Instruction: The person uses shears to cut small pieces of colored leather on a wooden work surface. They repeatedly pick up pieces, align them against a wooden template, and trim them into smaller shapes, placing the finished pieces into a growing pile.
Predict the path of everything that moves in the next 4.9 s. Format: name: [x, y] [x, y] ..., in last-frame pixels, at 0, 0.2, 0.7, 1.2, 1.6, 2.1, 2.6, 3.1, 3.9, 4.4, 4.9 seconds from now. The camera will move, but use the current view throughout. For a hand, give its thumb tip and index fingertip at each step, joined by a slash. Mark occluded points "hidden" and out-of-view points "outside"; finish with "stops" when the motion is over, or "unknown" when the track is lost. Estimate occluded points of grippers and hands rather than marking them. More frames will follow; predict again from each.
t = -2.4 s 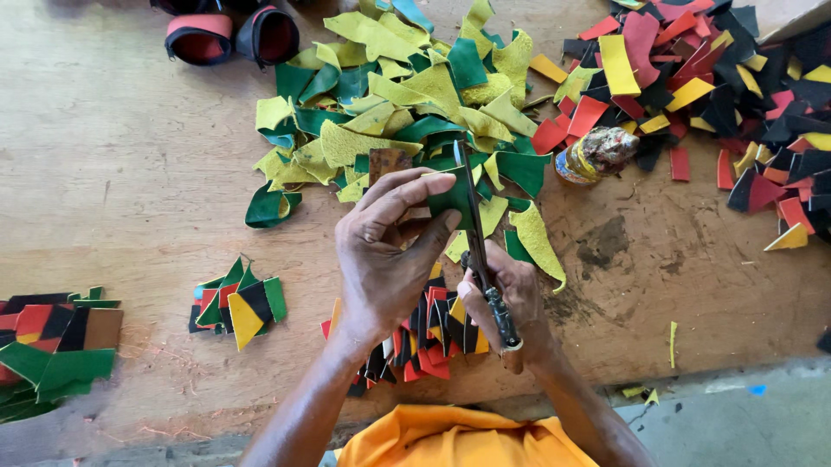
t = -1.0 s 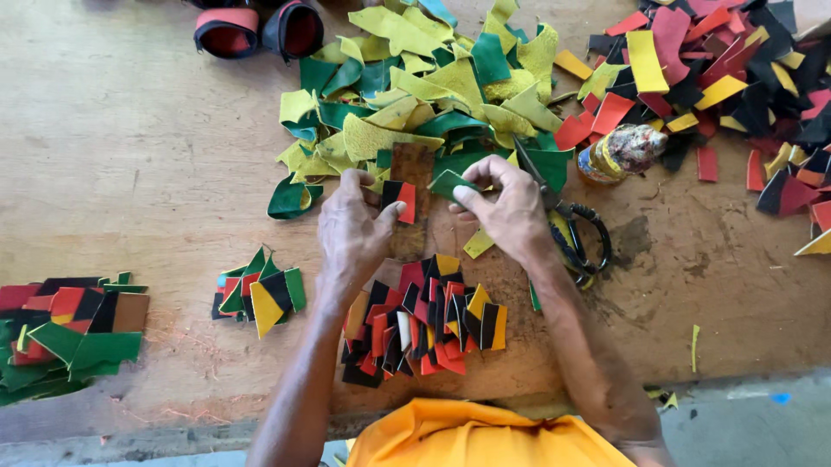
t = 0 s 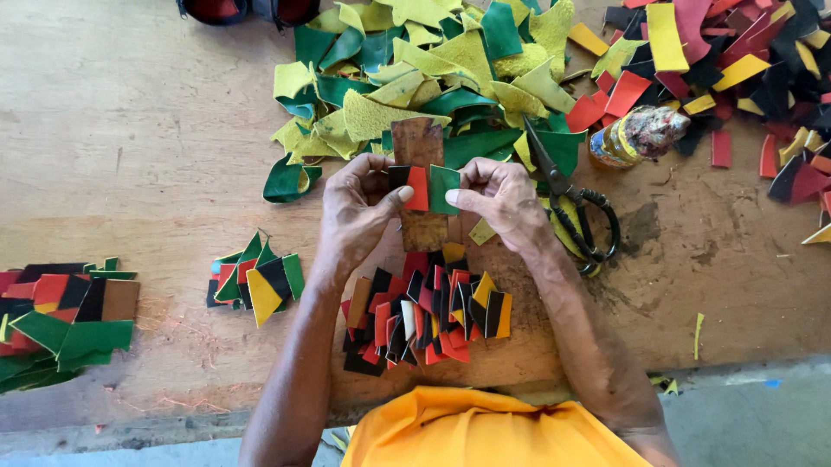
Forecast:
wooden template: [421, 184] [424, 187] [419, 192] [403, 187] [403, 184] [408, 188] [407, 184] [399, 176] stops
square green leather piece: [444, 189] [444, 190] [434, 194] [421, 185] [419, 183] [425, 189] [424, 186] [429, 193] [289, 277] stops
black and red leather piece: [409, 187] [412, 188] [401, 194] [388, 186] [386, 184] [391, 189] [390, 182] [307, 234] [258, 265] [265, 270] [272, 274]
left hand: [411, 189]/[401, 169] [414, 192]/[405, 173] [424, 194]/[408, 175] [410, 186]/[390, 169] [409, 185]/[391, 168] [414, 188]/[395, 172] [411, 191]/[386, 162] [305, 234]/[298, 205] [265, 273]/[252, 253] [302, 271]/[272, 229] [444, 291]/[436, 244]
right hand: [450, 198]/[461, 196] [449, 198]/[460, 194] [441, 197]/[445, 194] [458, 175]/[445, 169] [458, 178]/[447, 169] [456, 180]/[444, 171] [435, 199]/[441, 180] [440, 200]/[441, 180] [299, 262]/[261, 240] [351, 242]/[333, 220] [493, 310]/[491, 258]

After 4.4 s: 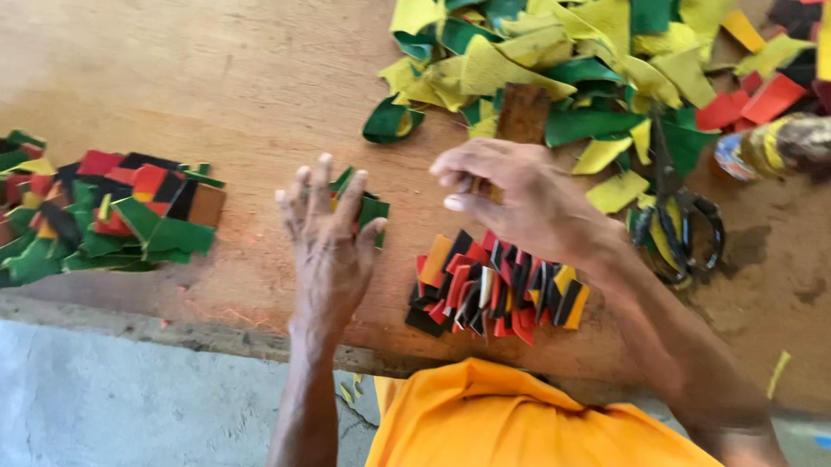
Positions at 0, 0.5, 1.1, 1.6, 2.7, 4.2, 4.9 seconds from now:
wooden template: [521, 127] [521, 127] [532, 142] [538, 144] [587, 146] [550, 154] [527, 146]
black and yellow leather piece: [571, 304] [571, 304] [597, 260] [544, 183] [543, 162] [505, 162] [487, 152]
left hand: [380, 223]/[361, 174] [533, 270]/[537, 219] [521, 174]/[496, 116] [513, 153]/[513, 136] [544, 161]/[543, 136] [516, 161]/[509, 141] [501, 150]/[490, 132]
right hand: [449, 201]/[436, 174] [580, 299]/[589, 245] [613, 238]/[612, 212] [570, 171]/[585, 143] [574, 157]/[583, 144] [580, 147]/[577, 129] [617, 182]/[624, 152]

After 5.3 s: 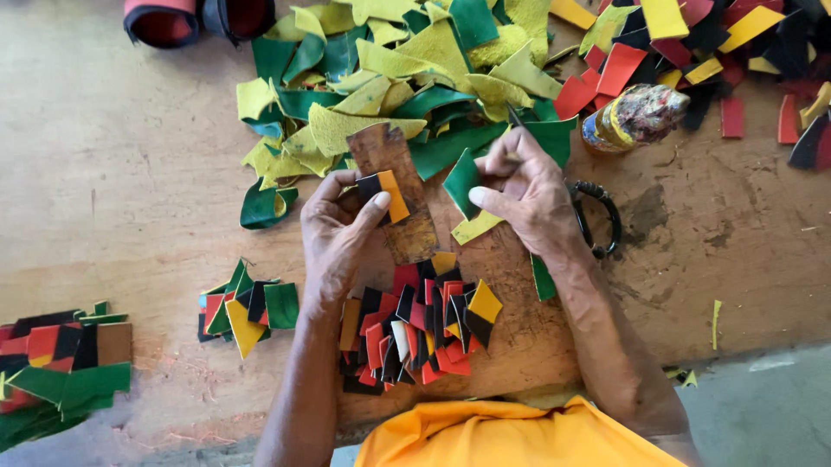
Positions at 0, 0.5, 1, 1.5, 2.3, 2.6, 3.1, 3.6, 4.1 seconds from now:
wooden template: [395, 192] [406, 199] [404, 199] [413, 203] [417, 207] [410, 211] [405, 214] [407, 212] [415, 216]
black and yellow leather piece: [383, 197] [395, 204] [393, 204] [401, 209] [405, 211] [398, 215] [392, 218] [394, 215] [402, 220]
angled green leather piece with yellow back: [464, 183] [454, 188] [473, 194] [443, 203] [434, 201] [429, 209] [425, 208] [459, 196] [440, 214]
left hand: [385, 197]/[371, 179] [396, 202]/[387, 180] [394, 202]/[382, 183] [403, 208]/[398, 185] [409, 211]/[402, 188] [415, 214]/[408, 188] [411, 214]/[405, 189] [410, 210]/[404, 189] [418, 216]/[415, 189]
right hand: [475, 199]/[494, 171] [462, 195]/[461, 162] [477, 194]/[464, 177] [443, 210]/[435, 169] [436, 204]/[444, 168] [437, 205]/[439, 183] [475, 163]/[442, 180] [468, 200]/[461, 180] [445, 217]/[431, 177]

